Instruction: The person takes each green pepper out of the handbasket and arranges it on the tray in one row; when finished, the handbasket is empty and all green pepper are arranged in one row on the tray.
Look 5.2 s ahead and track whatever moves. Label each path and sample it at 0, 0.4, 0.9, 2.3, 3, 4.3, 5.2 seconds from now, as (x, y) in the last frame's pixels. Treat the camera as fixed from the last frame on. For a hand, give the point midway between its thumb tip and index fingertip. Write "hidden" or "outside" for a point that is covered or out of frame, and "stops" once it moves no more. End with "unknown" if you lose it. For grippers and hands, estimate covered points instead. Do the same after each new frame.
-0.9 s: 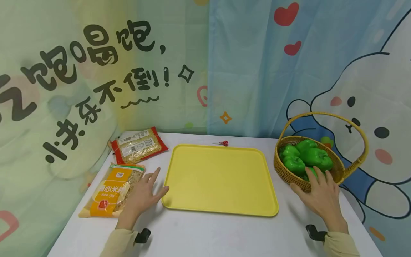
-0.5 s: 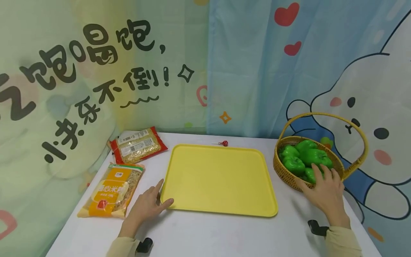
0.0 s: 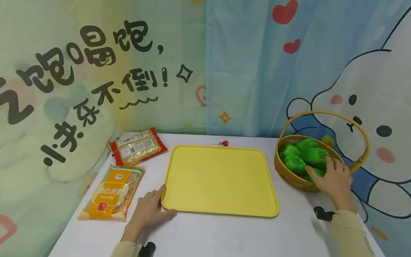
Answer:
green bell pepper: (317, 158) (317, 157) (316, 156) (263, 169) (233, 175) (178, 168) (171, 169)
right hand: (320, 160) (322, 153) (320, 151) (266, 165) (235, 171) (181, 167) (175, 166)

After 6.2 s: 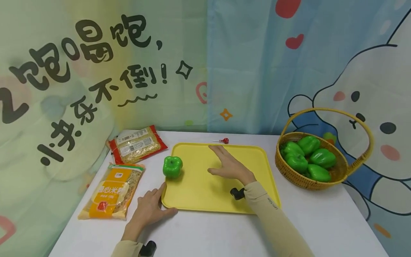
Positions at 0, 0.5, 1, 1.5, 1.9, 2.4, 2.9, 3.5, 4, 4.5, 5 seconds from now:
green bell pepper: (296, 162) (296, 162) (296, 162) (297, 161) (297, 160) (296, 159) (295, 160) (298, 158) (285, 155) (258, 166) (244, 172)
right hand: (213, 157) (249, 155) (282, 150) (301, 153) (300, 155) (297, 155) (296, 156) (299, 149) (285, 149) (258, 161) (243, 166)

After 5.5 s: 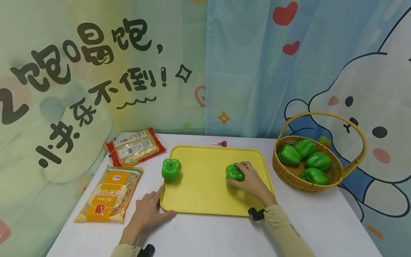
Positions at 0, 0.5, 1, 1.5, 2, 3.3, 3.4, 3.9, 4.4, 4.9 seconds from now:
green bell pepper: (235, 174) (212, 173) (196, 171) (190, 170) stops
right hand: (235, 170) (214, 171) (198, 170) (193, 169) (192, 168) (254, 163) (267, 163) (306, 165) (313, 165) (309, 168)

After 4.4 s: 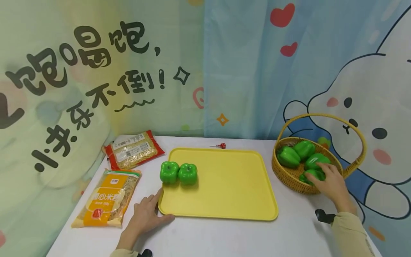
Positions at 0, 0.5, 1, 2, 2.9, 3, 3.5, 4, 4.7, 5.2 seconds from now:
green bell pepper: (312, 177) (310, 177) (309, 176) (297, 167) (260, 163) (255, 163) (233, 168) (224, 172) (219, 171) (212, 173)
right hand: (313, 167) (309, 169) (308, 169) (301, 158) (264, 155) (258, 155) (237, 159) (229, 161) (221, 165) (215, 168)

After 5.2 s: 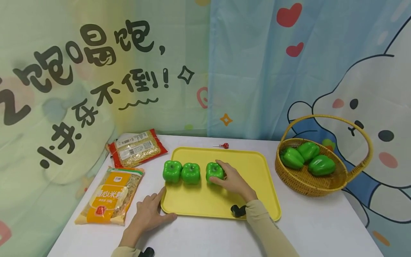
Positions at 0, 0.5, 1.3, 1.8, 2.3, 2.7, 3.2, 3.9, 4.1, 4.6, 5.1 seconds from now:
right hand: (218, 168) (213, 168) (213, 167) (221, 168) (250, 158) (278, 148) (293, 140) (289, 143) (288, 145) (289, 150) (289, 149)

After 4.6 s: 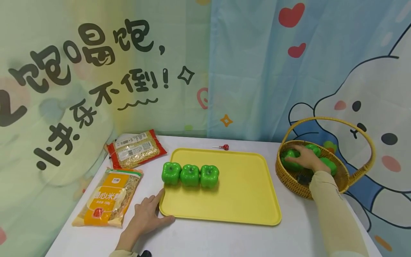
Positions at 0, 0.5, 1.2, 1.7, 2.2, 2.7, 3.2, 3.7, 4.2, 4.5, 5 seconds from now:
green bell pepper: (292, 159) (292, 159) (295, 153) (292, 154) (272, 165) (248, 174) (234, 179) (228, 178) stops
right hand: (290, 152) (290, 151) (297, 146) (298, 149) (280, 161) (255, 171) (242, 176) (237, 175) (237, 174) (237, 174) (259, 165)

